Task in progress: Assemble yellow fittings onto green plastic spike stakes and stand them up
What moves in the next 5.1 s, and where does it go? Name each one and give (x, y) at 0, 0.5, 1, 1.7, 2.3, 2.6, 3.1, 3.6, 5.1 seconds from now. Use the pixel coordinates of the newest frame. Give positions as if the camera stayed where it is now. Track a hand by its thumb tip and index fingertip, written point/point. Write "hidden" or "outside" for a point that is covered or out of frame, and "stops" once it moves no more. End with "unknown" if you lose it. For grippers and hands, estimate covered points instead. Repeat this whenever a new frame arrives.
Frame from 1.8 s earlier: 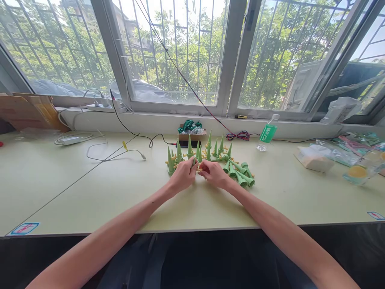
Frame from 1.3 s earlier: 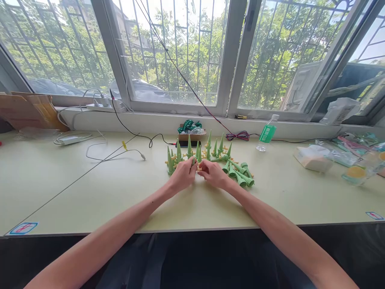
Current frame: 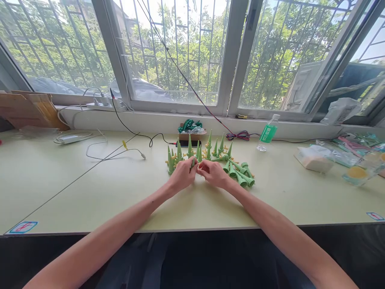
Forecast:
green plastic spike stake: (193, 164) (194, 164) (193, 164) (194, 164) (196, 162) (196, 163) (209, 154) (203, 159) (206, 163)
left hand: (198, 165)/(197, 168) (198, 165)/(198, 169) (198, 166)/(198, 169) (198, 166)/(197, 170) (198, 161)/(196, 167) (193, 155)/(193, 156) (192, 157)/(193, 158) (195, 161)/(196, 163) (194, 159)/(195, 162)
right hand: (198, 171)/(201, 173) (200, 171)/(203, 176) (199, 174)/(202, 174) (200, 172)/(204, 177) (200, 169)/(204, 175) (201, 168)/(206, 174) (209, 160)/(212, 168) (203, 166)/(207, 173) (214, 165)/(213, 157)

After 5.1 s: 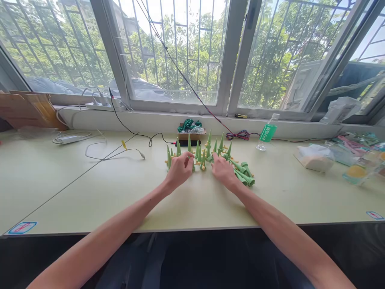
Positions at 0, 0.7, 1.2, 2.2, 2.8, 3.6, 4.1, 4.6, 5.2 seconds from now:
green plastic spike stake: hidden (202, 169) (198, 171) (200, 175) stops
left hand: (194, 159)/(195, 161) (200, 158)/(198, 155) (201, 160)/(198, 159) (205, 166)/(200, 165) (205, 168)/(200, 168) (202, 165)/(196, 168) (201, 162)/(197, 166) stops
right hand: (214, 164)/(212, 157) (198, 164)/(198, 154) (198, 168)/(196, 156) (219, 168)/(218, 169) (216, 164)/(215, 167) (202, 161)/(201, 163) (201, 163)/(198, 163) (201, 162)/(201, 162) (202, 161)/(202, 164)

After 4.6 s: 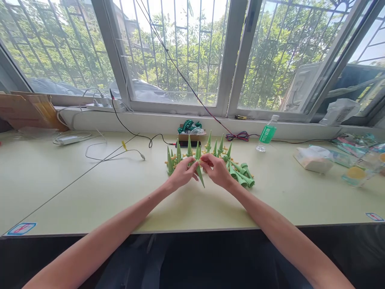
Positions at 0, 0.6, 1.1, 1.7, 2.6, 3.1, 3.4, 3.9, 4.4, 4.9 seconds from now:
right hand: (201, 163)/(201, 163) (202, 162)/(201, 165) (202, 162)/(202, 167) (201, 163)/(202, 170) (201, 164)/(204, 171) (201, 164)/(203, 170) (201, 163)/(203, 171) stops

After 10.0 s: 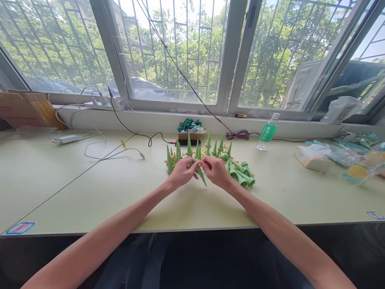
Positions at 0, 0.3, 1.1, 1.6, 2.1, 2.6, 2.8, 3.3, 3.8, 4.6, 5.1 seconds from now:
left hand: (202, 162)/(200, 168) (202, 162)/(200, 169) (202, 163)/(201, 169) (202, 163)/(201, 170) (205, 167)/(200, 172) (206, 172)/(205, 169) stops

